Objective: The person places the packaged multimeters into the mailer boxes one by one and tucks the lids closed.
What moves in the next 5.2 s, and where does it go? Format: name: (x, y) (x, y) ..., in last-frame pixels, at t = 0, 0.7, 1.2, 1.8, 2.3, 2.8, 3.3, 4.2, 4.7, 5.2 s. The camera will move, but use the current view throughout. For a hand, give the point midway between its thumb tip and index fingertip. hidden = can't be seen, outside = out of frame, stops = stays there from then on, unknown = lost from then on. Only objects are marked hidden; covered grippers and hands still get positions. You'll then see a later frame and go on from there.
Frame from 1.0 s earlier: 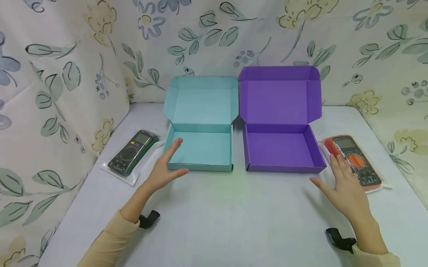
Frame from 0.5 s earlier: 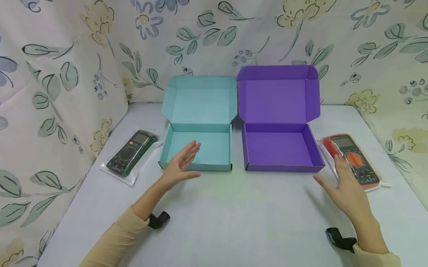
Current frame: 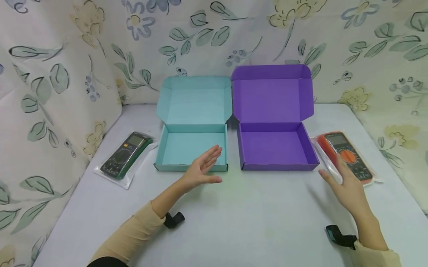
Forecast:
left hand: (219, 162) (242, 157) (249, 154) (249, 154) (248, 153) stops
right hand: (332, 163) (348, 161) (358, 156) (371, 148) (371, 145) (366, 143) (351, 146) (346, 150) stops

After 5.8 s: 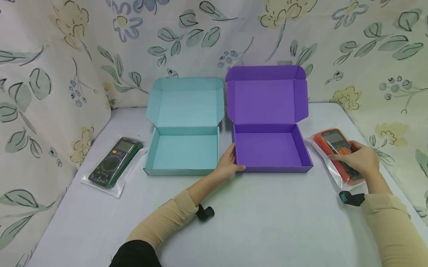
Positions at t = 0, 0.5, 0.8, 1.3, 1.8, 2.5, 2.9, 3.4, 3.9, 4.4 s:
orange multimeter in plastic bag: (340, 155) (347, 152) (349, 148) (342, 143) (327, 140) (304, 136) (296, 136) (286, 134) (279, 134) (277, 137)
right hand: (344, 148) (352, 145) (352, 141) (343, 136) (327, 135) (305, 133) (297, 133) (285, 132) (277, 131) (273, 135)

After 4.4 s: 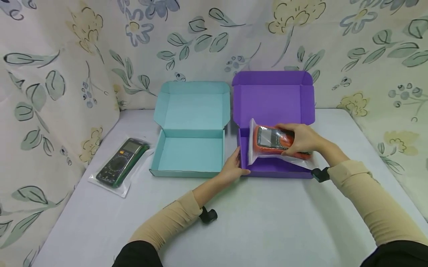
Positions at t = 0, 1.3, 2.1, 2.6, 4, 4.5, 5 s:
orange multimeter in plastic bag: (282, 142) (275, 148) (275, 152) (281, 157) stops
right hand: (279, 140) (271, 149) (271, 151) (283, 133) (323, 118) unknown

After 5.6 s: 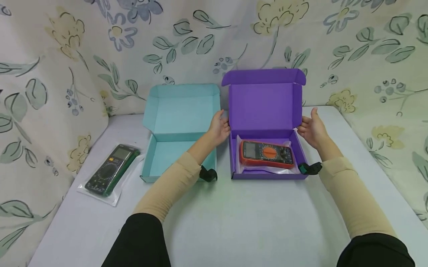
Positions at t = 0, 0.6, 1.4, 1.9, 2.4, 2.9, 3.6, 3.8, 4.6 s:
purple mailer box: (265, 131) (268, 137) (274, 148) (273, 153) (272, 156) (271, 158) (271, 161) stops
left hand: (228, 114) (225, 120) (230, 125) (233, 128) (238, 142) (233, 138) (236, 154) (231, 164) (232, 175)
right hand: (308, 113) (317, 118) (313, 124) (312, 126) (302, 137) (301, 141) (316, 162) (316, 174) (311, 179)

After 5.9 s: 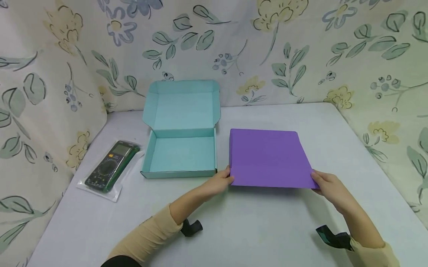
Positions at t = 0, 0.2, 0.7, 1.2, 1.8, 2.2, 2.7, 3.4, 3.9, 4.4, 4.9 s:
right hand: (313, 175) (312, 175) (312, 174) (309, 173) (308, 167) (307, 167) (304, 169) stops

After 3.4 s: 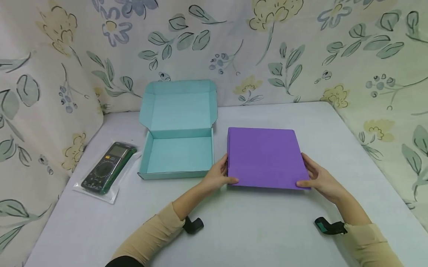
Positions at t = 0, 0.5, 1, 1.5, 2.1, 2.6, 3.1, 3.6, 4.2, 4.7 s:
right hand: (301, 168) (299, 168) (300, 168) (299, 168) (298, 167) (300, 166) (299, 167) (299, 166) (300, 162) (304, 153)

